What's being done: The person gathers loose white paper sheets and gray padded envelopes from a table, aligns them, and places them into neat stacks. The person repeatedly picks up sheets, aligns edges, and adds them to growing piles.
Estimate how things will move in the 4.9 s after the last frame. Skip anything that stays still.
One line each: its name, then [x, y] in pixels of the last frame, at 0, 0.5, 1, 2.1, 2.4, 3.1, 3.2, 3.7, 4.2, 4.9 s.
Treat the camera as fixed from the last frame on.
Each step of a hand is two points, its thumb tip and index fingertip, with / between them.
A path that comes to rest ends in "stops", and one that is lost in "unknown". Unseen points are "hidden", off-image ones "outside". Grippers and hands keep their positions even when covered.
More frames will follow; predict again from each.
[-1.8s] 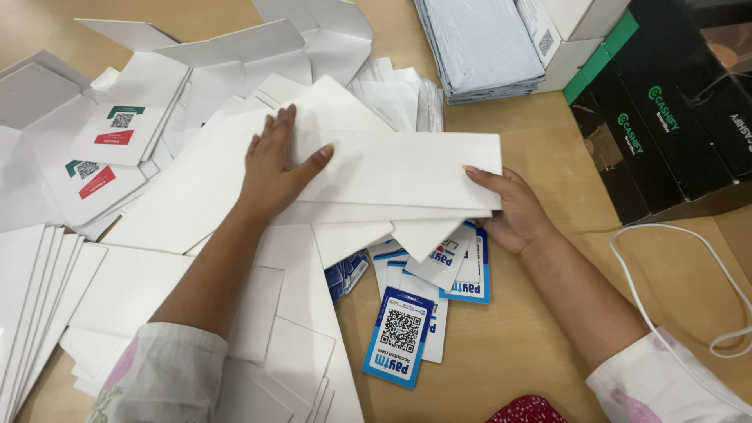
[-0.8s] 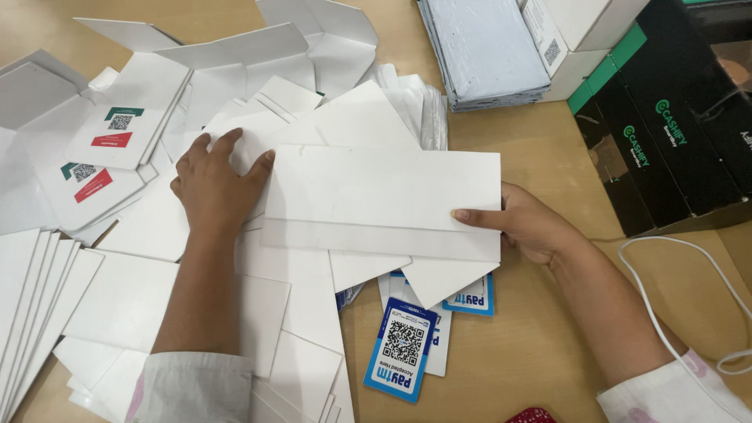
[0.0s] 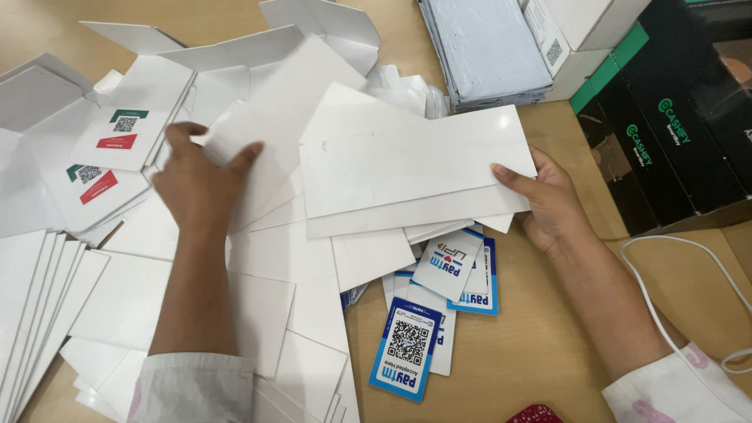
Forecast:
bunch of white paper sheets: [414, 170] [412, 184] [412, 143] [401, 161] [407, 165] [406, 165] [404, 159] [443, 59] [493, 30] [500, 22]
left hand: [261, 148]/[198, 133] [349, 167]/[330, 146] [316, 153]/[301, 122] [239, 127]/[291, 120] [277, 129]/[304, 132] [260, 127]/[302, 127] [257, 131]/[294, 118] [464, 147]/[443, 137] [478, 77]/[470, 61] [478, 39]/[477, 37]
right hand: [495, 169]/[497, 150] [496, 159]/[493, 144] [527, 151]/[547, 120] [557, 132]/[519, 123] [550, 134]/[521, 145] [556, 149]/[521, 164] [564, 141]/[527, 159] [585, 124]/[530, 106] [577, 97]/[529, 89] [473, 145]/[499, 92]

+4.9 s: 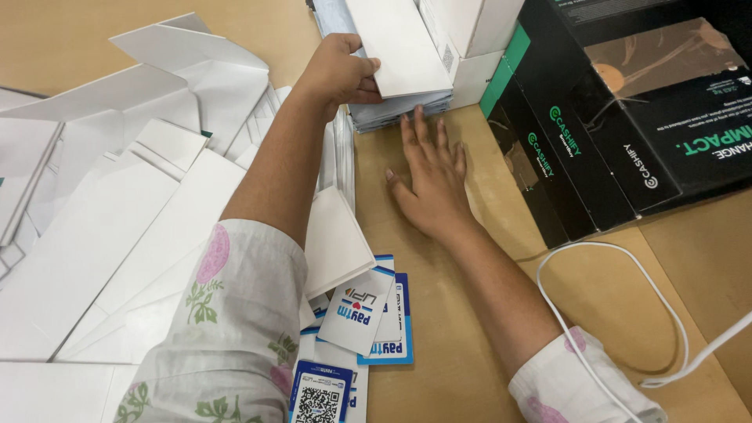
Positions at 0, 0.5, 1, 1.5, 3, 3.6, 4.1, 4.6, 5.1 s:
bunch of white paper sheets: [394, 41] [399, 46] [395, 47] [387, 74] stops
bunch of white paper sheets: hidden hidden hidden hidden [282, 235] [305, 233] [280, 201] [309, 237] [291, 249]
bunch of white paper sheets: hidden hidden hidden hidden [291, 355] [242, 383] stops
left hand: [377, 60]/[379, 55] [377, 67]/[370, 74] [375, 74]/[356, 47] outside/[185, 347] [265, 331]/[207, 222] [292, 298]/[211, 219] [268, 292]/[156, 227] [251, 281]/[194, 253] [201, 263]/[82, 216]
right hand: [387, 176]/[406, 117] [381, 180]/[404, 119] [385, 180]/[403, 124] [384, 199]/[392, 156] [405, 191]/[412, 154] [435, 183]/[426, 144] [363, 251]/[393, 174] [402, 219]/[406, 188] [387, 237]/[391, 212]

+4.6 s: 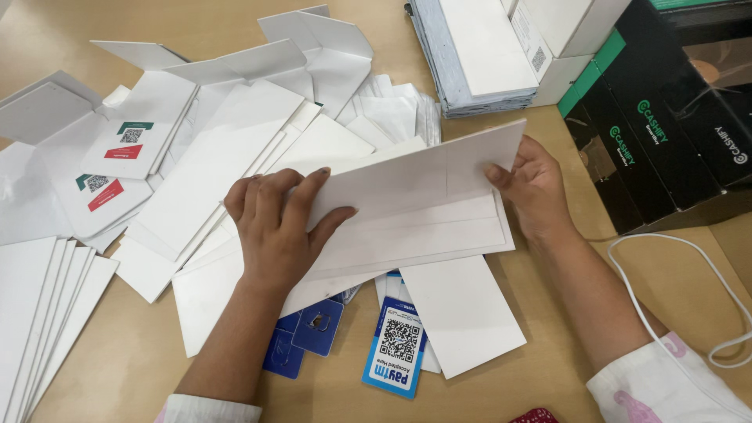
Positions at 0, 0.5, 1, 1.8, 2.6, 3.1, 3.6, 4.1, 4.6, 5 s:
bunch of white paper sheets: [405, 179] [389, 187] [396, 180] [393, 186] [393, 189] [391, 153] [384, 114] [436, 104] [455, 29] [471, 35]
left hand: [354, 210]/[321, 173] [317, 188]/[240, 134] [298, 183]/[264, 146] [249, 166]/[281, 178] [250, 167]/[275, 153] [259, 158]/[236, 140] [453, 207]/[433, 200] [446, 180]/[409, 146] [441, 62]/[422, 42] [448, 63]/[446, 56]
right hand: [485, 173]/[488, 149] [469, 189]/[473, 169] [491, 170]/[503, 131] [542, 150]/[499, 165] [509, 171]/[487, 151] [523, 147]/[501, 158] [523, 162]/[478, 157] [536, 142]/[492, 131] [486, 136]/[507, 95] [472, 144]/[502, 94]

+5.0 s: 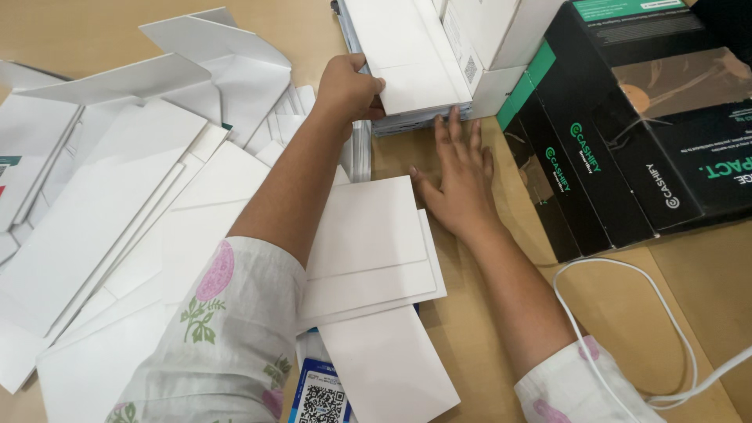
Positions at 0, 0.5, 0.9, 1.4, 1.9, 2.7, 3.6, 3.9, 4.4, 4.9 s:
bunch of white paper sheets: [405, 49] [413, 50] [414, 49] [413, 48] [405, 99] stops
bunch of white paper sheets: [358, 247] [358, 247] [358, 247] [358, 247] [358, 247] [338, 241] [344, 225] [351, 231] [346, 221] [346, 213]
left hand: [382, 80]/[382, 70] [385, 75]/[373, 58] [400, 77]/[383, 64] [419, 117]/[399, 69] [400, 162]/[384, 97] [269, 309]/[211, 250] [275, 344]/[183, 241] [281, 323]/[175, 238] [280, 323]/[170, 241] [223, 256]/[162, 187]
right hand: [412, 172]/[442, 116] [409, 176]/[437, 117] [408, 177]/[437, 116] [409, 178]/[436, 117] [423, 161]/[440, 127] [414, 252]/[431, 208] [411, 252]/[426, 203] [457, 237]/[422, 206] [432, 265]/[404, 222] [416, 269]/[430, 204]

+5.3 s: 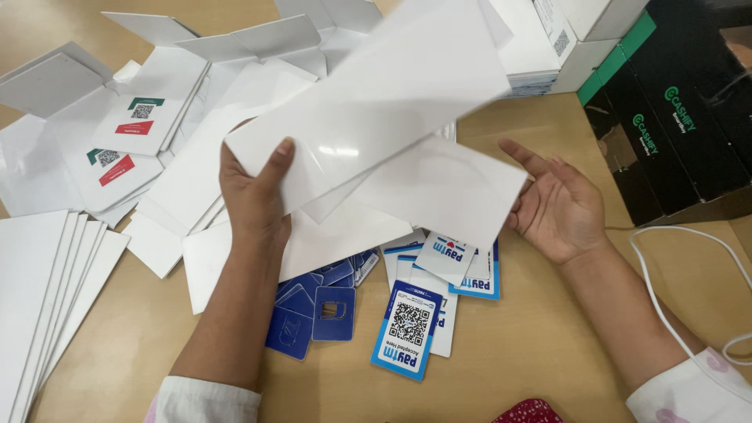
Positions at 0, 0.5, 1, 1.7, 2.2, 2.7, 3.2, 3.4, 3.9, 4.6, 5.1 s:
bunch of white paper sheets: [376, 118] [347, 234] [363, 227] [394, 200] [396, 182] [406, 190] [415, 184] [420, 189] [425, 183] [428, 178] [403, 152]
left hand: [290, 143]/[260, 120] [264, 229]/[255, 202] [293, 223]/[246, 196] [322, 271]/[281, 154] [316, 241]/[279, 144] [367, 223]/[311, 102] [338, 150]/[294, 106] [326, 153]/[282, 110] [311, 135]/[286, 99] [366, 166]/[319, 114] [323, 144]/[277, 118]
right hand: [544, 158]/[499, 146] [480, 200]/[483, 158] [464, 215]/[481, 155] [503, 176]/[524, 140] [516, 164]/[527, 136] [521, 161]/[519, 144] [505, 191]/[503, 164] [505, 207]/[505, 172] [506, 203]/[507, 166] [512, 162]/[538, 130] [489, 143]/[545, 90]

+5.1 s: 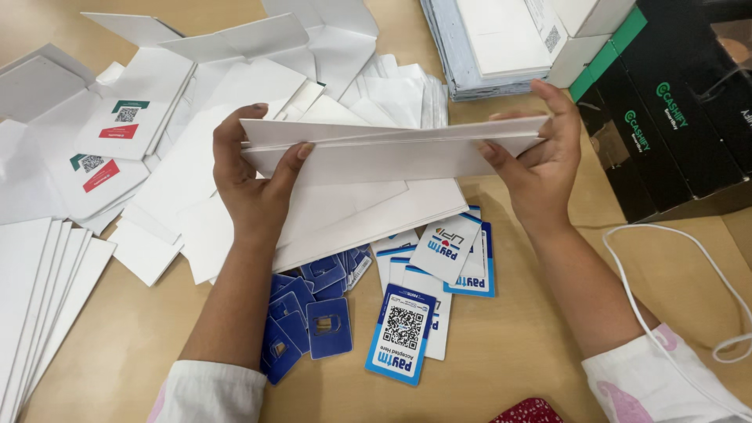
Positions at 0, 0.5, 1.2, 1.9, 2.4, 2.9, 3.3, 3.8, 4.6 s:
bunch of white paper sheets: [394, 150] [393, 157] [397, 164] [394, 173] [393, 171] [402, 79] [464, 45] [475, 8] [492, 25]
left hand: [310, 145]/[261, 119] [260, 129]/[278, 114] [259, 126]/[279, 125] [258, 138]/[279, 130] [244, 129]/[280, 127] [418, 171]/[404, 143] [461, 99]/[433, 75] [456, 21]/[450, 15] [481, 27]/[455, 18]
right hand: [480, 142]/[536, 87] [550, 123]/[511, 100] [557, 124]/[497, 136] [541, 138]/[497, 118] [531, 144]/[498, 157] [563, 120]/[498, 100] [577, 88]/[523, 75] [475, 129]/[509, 72] [468, 127]/[501, 73]

